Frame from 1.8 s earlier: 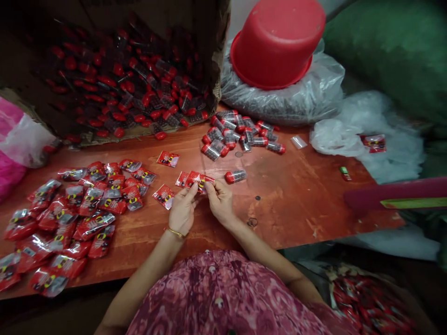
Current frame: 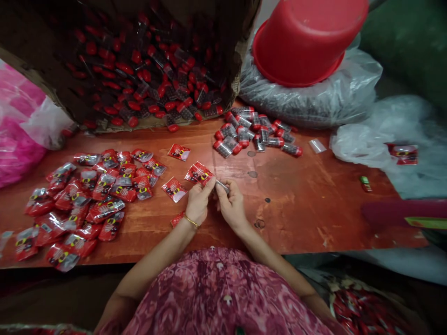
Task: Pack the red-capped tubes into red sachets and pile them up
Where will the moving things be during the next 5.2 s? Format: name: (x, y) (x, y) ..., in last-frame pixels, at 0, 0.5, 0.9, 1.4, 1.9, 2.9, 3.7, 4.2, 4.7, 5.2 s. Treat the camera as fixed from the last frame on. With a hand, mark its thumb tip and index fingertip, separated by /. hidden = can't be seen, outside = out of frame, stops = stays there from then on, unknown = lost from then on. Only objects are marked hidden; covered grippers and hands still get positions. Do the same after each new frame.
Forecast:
red printed sachet: (205, 177) (204, 176) (190, 177) (152, 168) (150, 185) stops
red printed sachet: hidden hidden hidden (198, 178) (200, 178) (209, 176) (214, 182) (212, 185) (218, 189) (212, 181)
red-capped tube: hidden hidden hidden (221, 150) (239, 176) (246, 175) (238, 196) (235, 201) (234, 199) (223, 194)
left hand: (218, 177)/(216, 186) (217, 180)/(220, 190) (202, 180)/(205, 185) (130, 171)/(148, 166) (201, 173)/(197, 168) (214, 175)/(212, 177) (215, 177)/(214, 181) (213, 178)/(215, 183) (217, 182)/(216, 186) (225, 188)/(217, 186)
right hand: (218, 186)/(218, 186) (216, 186)/(217, 186) (203, 184)/(205, 187) (221, 157)/(217, 149) (237, 183)/(235, 174) (217, 173)/(215, 184) (246, 195)/(235, 195) (241, 197)/(232, 203) (236, 191)/(228, 199) (232, 193)/(224, 193)

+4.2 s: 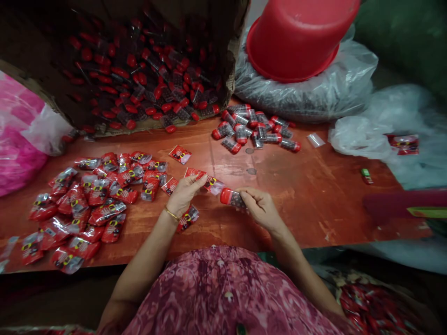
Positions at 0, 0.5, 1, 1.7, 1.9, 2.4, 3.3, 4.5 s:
red printed sachet: (211, 183) (216, 187) (211, 180) (206, 177) (207, 179) (202, 179) hidden hidden
red-capped tube: (233, 198) (233, 196) (222, 192) (213, 188) (213, 191) hidden hidden hidden
red-capped tube: hidden hidden hidden hidden hidden hidden (229, 146) (231, 167)
left hand: (211, 177)/(213, 181) (215, 180)/(214, 184) (223, 186)/(216, 184) (213, 175)/(215, 182) (214, 179)/(215, 188) (211, 183)/(215, 193) unknown
right hand: (240, 193)/(231, 200) (235, 189)/(227, 197) (231, 190)/(223, 191) (225, 188)/(225, 186) (220, 185)/(220, 188) (215, 183)/(214, 185) (230, 153)/(227, 144) (219, 183)/(215, 181)

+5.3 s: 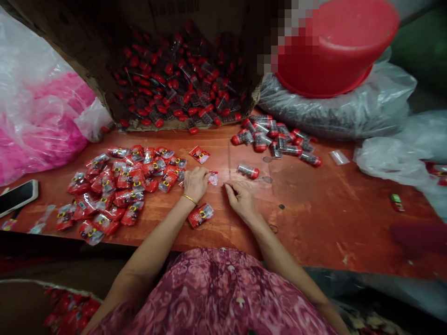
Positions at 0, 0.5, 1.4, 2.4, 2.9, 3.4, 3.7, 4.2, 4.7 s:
red printed sachet: (210, 178) (216, 175) (219, 180) (223, 181) (226, 185) (224, 177) (225, 174) (215, 167) (189, 177)
red-capped tube: (248, 171) (248, 171) (248, 171) (261, 181) (244, 196) (236, 189) (234, 184) (223, 175) hidden
left hand: (209, 174)/(207, 176) (216, 177)/(211, 177) (222, 175)/(216, 180) (219, 169)/(219, 179) (223, 176)/(222, 181) (231, 177)/(225, 178) (232, 177)/(229, 182) (226, 171)/(223, 174) unknown
right hand: (227, 186)/(223, 187) (223, 175)/(219, 184) (231, 170)/(224, 179) (267, 185)/(262, 181) (251, 188)/(245, 201) (246, 187)/(237, 192) (243, 183)/(235, 188) (229, 179)/(226, 180) (232, 141)/(234, 131)

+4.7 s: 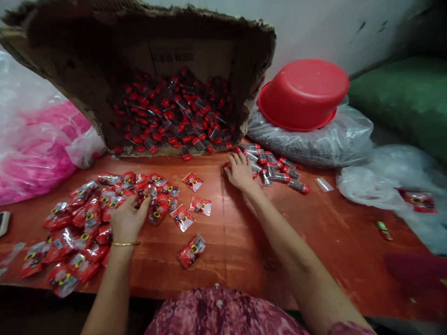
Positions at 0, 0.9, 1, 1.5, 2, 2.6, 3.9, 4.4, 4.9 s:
red printed sachet: (182, 209) (135, 229) stops
red printed sachet: (201, 206) (204, 204) (205, 203) (213, 206) (216, 210) (206, 208) (215, 216) (215, 212) (222, 221)
red-capped tube: (230, 167) (240, 206) (240, 207) (243, 206) (243, 206) (241, 206) (235, 216) (244, 229) (237, 234)
right hand: (225, 169)/(227, 160) (238, 208)/(239, 198) (237, 208)/(239, 199) (216, 203)/(215, 210) (223, 206)/(220, 216) (235, 209)/(234, 202) (227, 217)/(236, 217) (248, 227)/(242, 229) (238, 230)/(236, 237)

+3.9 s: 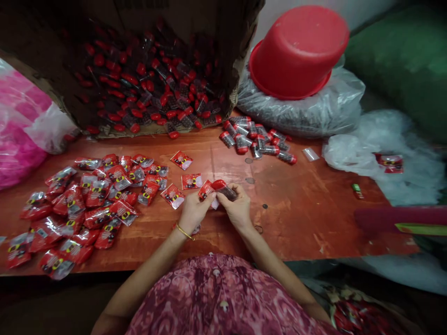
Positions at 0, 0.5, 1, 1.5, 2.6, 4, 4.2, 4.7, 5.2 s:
red printed sachet: (206, 192) (205, 187) (212, 196) (207, 185) (115, 180) hidden hidden hidden hidden
red-capped tube: (225, 190) (233, 201) (227, 206) (218, 197) hidden hidden hidden hidden hidden
bunch of red-capped tubes: (256, 139) (256, 139) (256, 139) (256, 139) (257, 138) (255, 160) stops
red printed sachet: hidden hidden hidden hidden (191, 181) (201, 185) (201, 184) (210, 176) (206, 182)
red printed sachet: hidden hidden hidden hidden hidden hidden hidden (198, 193) (201, 205)
left hand: (216, 193)/(211, 202) (207, 183)/(205, 191) (213, 191)/(211, 196) (218, 191)/(212, 189) (122, 187)/(114, 195) (195, 187)/(197, 175) (198, 186)/(197, 173) (200, 189)/(196, 193) (209, 189)/(207, 193)
right hand: (218, 192)/(226, 191) (237, 198)/(232, 201) (228, 202)/(226, 208) (223, 195)/(222, 201) (223, 124)/(233, 115) (204, 190)/(205, 182) (202, 186)/(204, 189) (216, 180)/(213, 188) (212, 186)/(211, 195)

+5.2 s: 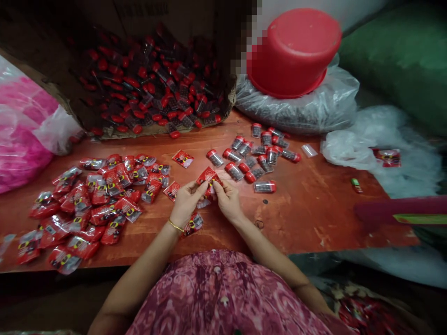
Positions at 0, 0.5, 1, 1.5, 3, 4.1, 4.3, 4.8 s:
red printed sachet: (207, 178) (200, 178) (204, 180) (209, 186) (206, 177) (184, 180) (158, 170) hidden
red-capped tube: (234, 171) (233, 170) (228, 195) (228, 201) (217, 187) hidden hidden hidden
red-capped tube: (265, 187) (265, 187) (265, 187) (265, 187) (265, 187) (265, 187) (265, 187) (242, 190)
left hand: (210, 183)/(209, 188) (201, 174)/(198, 182) (204, 177)/(202, 187) (209, 180)/(209, 187) (214, 181)/(216, 185) (191, 174)/(196, 182) (141, 166)/(157, 165) (209, 196)/(205, 188)
right hand: (213, 181)/(213, 191) (231, 170)/(237, 169) (233, 195)/(231, 190) (230, 200)/(228, 196) (222, 185)/(222, 182) (202, 179)/(206, 189) (240, 177)/(243, 177) (237, 190)/(237, 184)

